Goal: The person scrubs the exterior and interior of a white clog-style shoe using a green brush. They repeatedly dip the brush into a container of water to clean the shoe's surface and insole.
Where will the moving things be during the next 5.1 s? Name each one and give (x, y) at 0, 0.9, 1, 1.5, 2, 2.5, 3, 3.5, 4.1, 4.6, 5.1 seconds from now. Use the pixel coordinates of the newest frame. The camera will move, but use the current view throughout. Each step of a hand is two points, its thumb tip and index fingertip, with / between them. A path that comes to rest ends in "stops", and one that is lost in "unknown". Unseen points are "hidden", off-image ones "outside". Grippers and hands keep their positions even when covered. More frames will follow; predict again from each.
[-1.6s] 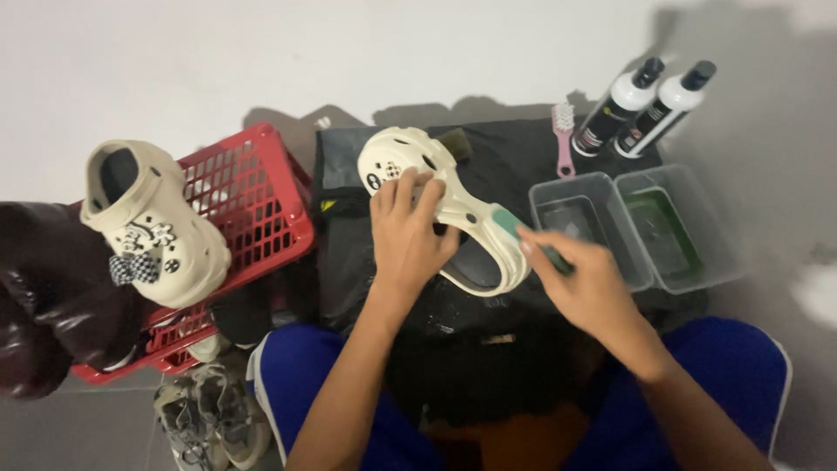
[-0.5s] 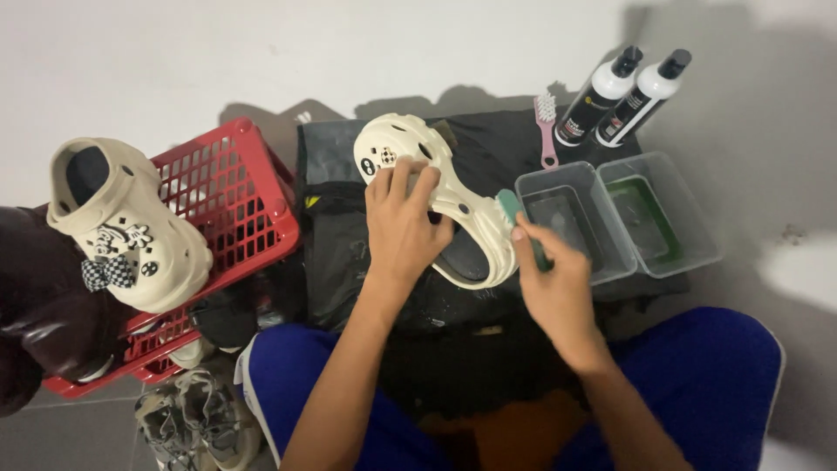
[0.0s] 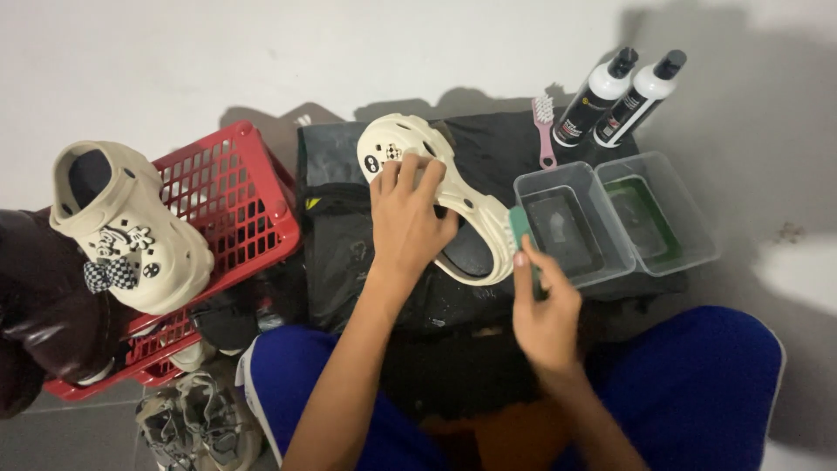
green scrub brush: (527, 246) (516, 237) (526, 262) (530, 250) (509, 231) (497, 209) (505, 224) (508, 244) (501, 216) (505, 226) (517, 246)
right hand: (516, 263)/(522, 241) (503, 243)/(504, 226) (518, 271)/(515, 253) (519, 256)/(515, 241) (494, 236)/(497, 224) (492, 210)/(488, 200) (491, 224)/(495, 218) (503, 249)/(500, 238) (491, 217)/(492, 206) (494, 231)/(498, 221) (508, 253)/(508, 239)

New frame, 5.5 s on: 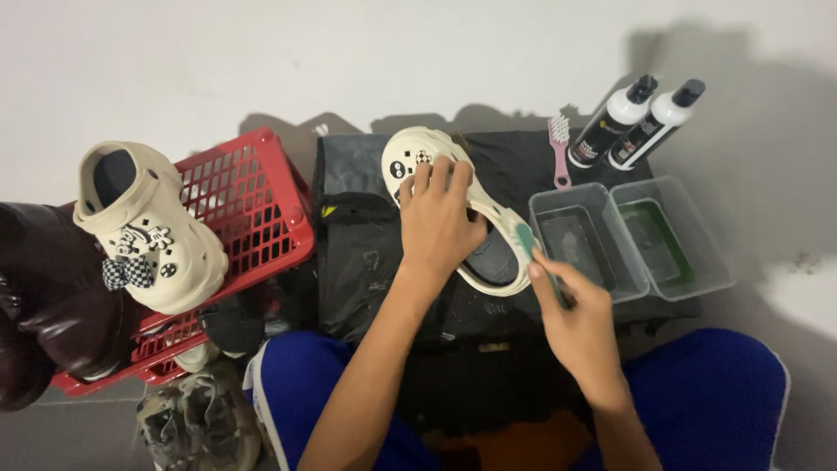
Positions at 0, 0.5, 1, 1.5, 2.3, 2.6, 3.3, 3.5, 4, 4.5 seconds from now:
white clog with black charms: (456, 209) (459, 209) (461, 210) (463, 210) (462, 208) (467, 208) (474, 205) (475, 206) (476, 206) (473, 198)
green scrub brush: (540, 263) (542, 283) (538, 306) (533, 313) (551, 279) (554, 244) (567, 281) (564, 249) (564, 257) (567, 263)
left hand: (462, 208)/(468, 185) (462, 207)/(468, 183) (471, 206)/(467, 174) (474, 207)/(469, 173) (466, 210)/(470, 183) (473, 206)/(478, 184) (477, 212)/(476, 178) (478, 210)/(478, 176) (479, 206)/(479, 181) (487, 202)/(477, 172)
right hand: (532, 269)/(532, 257) (530, 293)/(533, 278) (529, 320)/(534, 301) (521, 327)/(529, 306) (536, 285)/(540, 272) (547, 247)/(544, 237) (555, 291)/(559, 274) (557, 258)/(558, 243) (556, 264)/(557, 250) (557, 276)/(559, 258)

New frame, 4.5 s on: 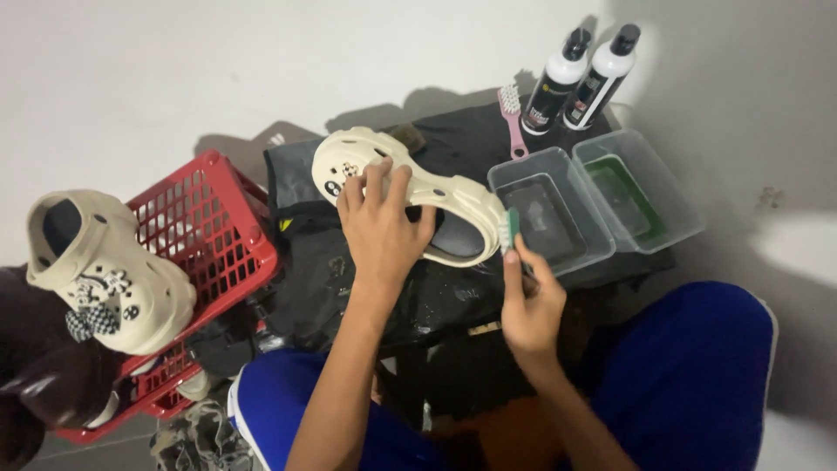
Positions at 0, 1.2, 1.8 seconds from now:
white clog with black charms: (409, 195) (421, 195) (441, 206)
green scrub brush: (518, 247) (627, 218) (618, 225)
left hand: (425, 196)/(406, 168) (408, 206)/(398, 183) (385, 194)/(388, 169)
right hand: (507, 262)/(511, 242) (623, 230)/(624, 218) (610, 236)/(613, 222)

